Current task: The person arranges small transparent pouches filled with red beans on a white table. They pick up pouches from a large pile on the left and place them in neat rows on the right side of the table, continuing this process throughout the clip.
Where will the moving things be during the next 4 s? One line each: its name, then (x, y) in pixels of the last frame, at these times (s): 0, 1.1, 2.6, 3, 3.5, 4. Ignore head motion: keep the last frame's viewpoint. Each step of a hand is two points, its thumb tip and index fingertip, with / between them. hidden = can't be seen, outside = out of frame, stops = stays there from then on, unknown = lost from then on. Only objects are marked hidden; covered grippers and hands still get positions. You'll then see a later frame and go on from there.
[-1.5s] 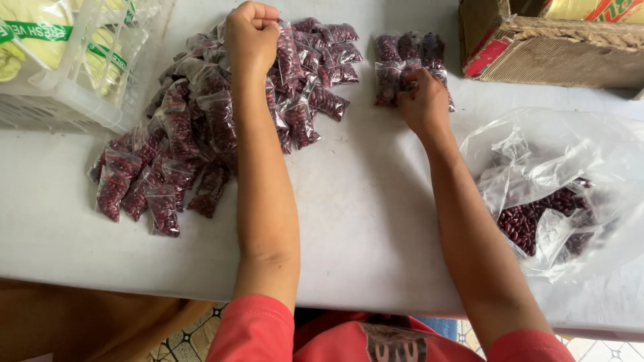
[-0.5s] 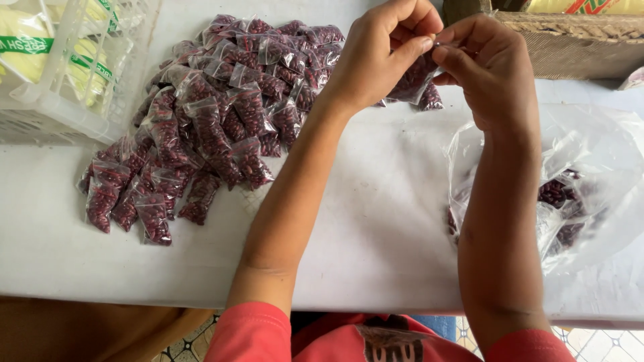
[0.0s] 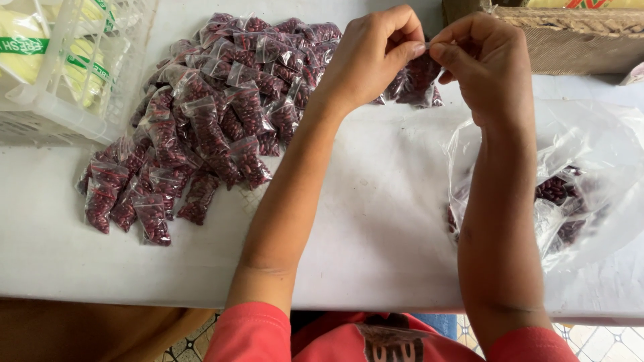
small clear pouch of red beans: (420, 72) (372, 121) stops
small clear pouch of red beans: hidden hidden (354, 102) (368, 88) (396, 84) (403, 116)
left hand: (423, 46)/(412, 51) (350, 96)/(355, 103) (351, 82)/(361, 80) (366, 72)/(372, 60) (389, 67)/(383, 74) (397, 92)/(393, 98)
right hand: (433, 47)/(436, 47) (392, 102)/(384, 100) (370, 83)/(364, 79) (382, 73)/(386, 78) (411, 65)/(414, 69) (427, 95)/(417, 99)

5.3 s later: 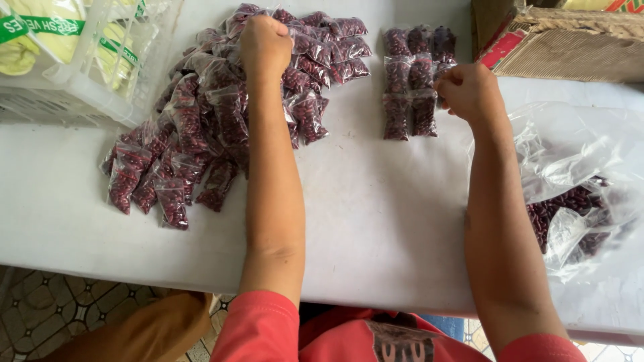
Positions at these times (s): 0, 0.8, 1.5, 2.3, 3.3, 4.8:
small clear pouch of red beans: hidden (429, 60) (459, 51) (486, 85) (463, 116) (463, 116)
small clear pouch of red beans: (349, 70) (349, 70) (349, 70) (349, 70) (349, 70) (397, 74)
left hand: (286, 40)/(291, 36) (410, 40)/(415, 37) (440, 73)/(436, 44) (466, 70)/(461, 67) (431, 78)/(433, 73) (390, 47)/(395, 40)
right hand: (443, 85)/(437, 93) (430, 60)/(427, 40) (464, 40)/(462, 45) (476, 68)/(477, 73) (460, 96)/(463, 100) (423, 60)/(420, 39)

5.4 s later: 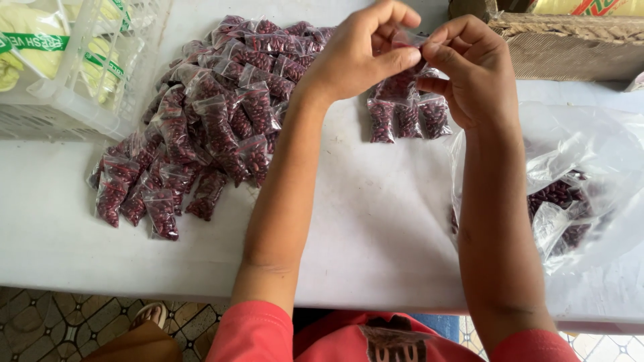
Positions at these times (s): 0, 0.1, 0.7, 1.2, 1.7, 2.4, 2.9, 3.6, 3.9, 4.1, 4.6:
small clear pouch of red beans: (404, 60) (407, 62) (417, 70) (389, 138) (381, 149) stops
small clear pouch of red beans: hidden hidden hidden hidden hidden hidden hidden (369, 82) (383, 96) (386, 96) (403, 102)
left hand: (417, 56)/(418, 27) (422, 64)/(415, 54) (415, 60)/(408, 55) (382, 118)/(384, 117) (370, 128)/(373, 129) (302, 55)/(299, 65) (282, 61)/(286, 56) (359, 62)/(369, 63) (378, 69)/(387, 70) (379, 73)/(388, 74) (388, 79)/(399, 72)
right hand: (425, 44)/(434, 44) (428, 43)/(439, 45) (433, 43)/(439, 45) (407, 113)/(402, 119) (403, 124)/(400, 134) (401, 108)/(401, 116) (395, 103)/(401, 112) (395, 76)/(383, 53) (400, 79)/(398, 68) (404, 83)/(399, 70) (408, 94)/(416, 87)

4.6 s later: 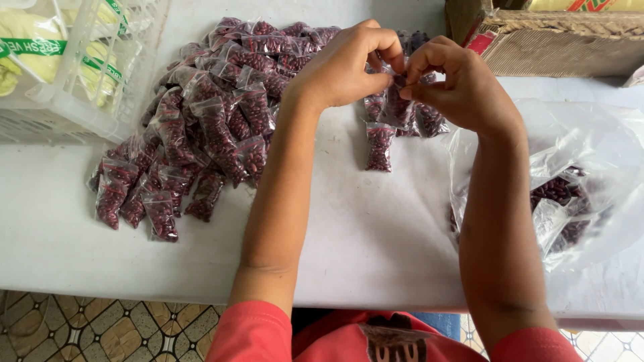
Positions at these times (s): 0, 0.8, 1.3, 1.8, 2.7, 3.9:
small clear pouch of red beans: (399, 103) (403, 121) (415, 143) stops
small clear pouch of red beans: (335, 55) (335, 55) (335, 55) (333, 58) (331, 62) (422, 109)
left hand: (384, 79)/(394, 73) (394, 100)/(403, 103) (395, 118)/(396, 119) (345, 75)/(348, 83) (321, 47)/(322, 52) (421, 79)/(420, 83)
right hand: (404, 94)/(412, 87) (428, 105)/(420, 109) (433, 112)/(423, 123) (421, 110)/(419, 112) (420, 98)/(421, 102) (444, 91)/(437, 90)

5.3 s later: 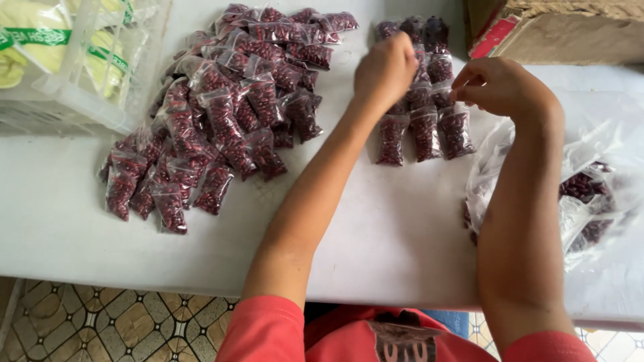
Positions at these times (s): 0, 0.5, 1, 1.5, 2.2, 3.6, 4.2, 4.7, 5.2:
small clear pouch of red beans: (303, 116) (303, 116) (303, 116) (303, 116) (303, 116) (303, 116) (303, 116) (303, 116) (311, 129)
left hand: (407, 57)/(408, 66) (344, 41)/(337, 24) (354, 36)/(339, 20) (320, 28)/(328, 19) (328, 10)/(329, 9) (397, 163)/(391, 158) (397, 175)/(395, 147) (391, 165)/(386, 144) (304, 114)/(309, 90)
right hand: (459, 95)/(454, 96) (464, 84)/(465, 82) (463, 84)/(464, 82) (461, 84)/(464, 81) (468, 85)/(470, 77) (394, 175)/(401, 172) (402, 178)/(404, 148) (404, 172)/(417, 138) (407, 172)/(415, 144)

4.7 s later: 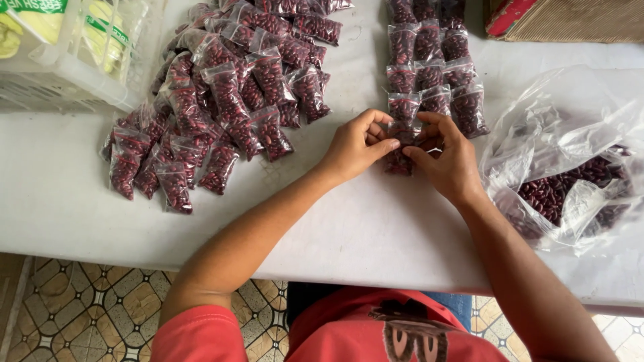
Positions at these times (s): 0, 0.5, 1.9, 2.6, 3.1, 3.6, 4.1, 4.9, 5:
small clear pouch of red beans: (401, 149) (400, 152) (400, 164) stops
small clear pouch of red beans: (310, 96) (316, 98) hidden (435, 148) stops
small clear pouch of red beans: hidden hidden hidden hidden hidden hidden hidden (318, 86) (351, 104)
left hand: (394, 143)/(390, 121) (306, 89)/(311, 63) (411, 150)/(408, 155) (427, 126)/(429, 122) (425, 125)/(427, 117) (328, 49)/(339, 40) (250, 52)/(264, 51) (316, 73)/(320, 68) (344, 84)/(343, 80)
right hand: (407, 150)/(422, 115) (411, 149)/(420, 121) (419, 144)/(418, 143) (456, 115)/(455, 118) (450, 122)/(452, 122) (450, 124)/(454, 116) (452, 126)/(454, 114) (452, 123)/(447, 118) (442, 129)/(440, 124)

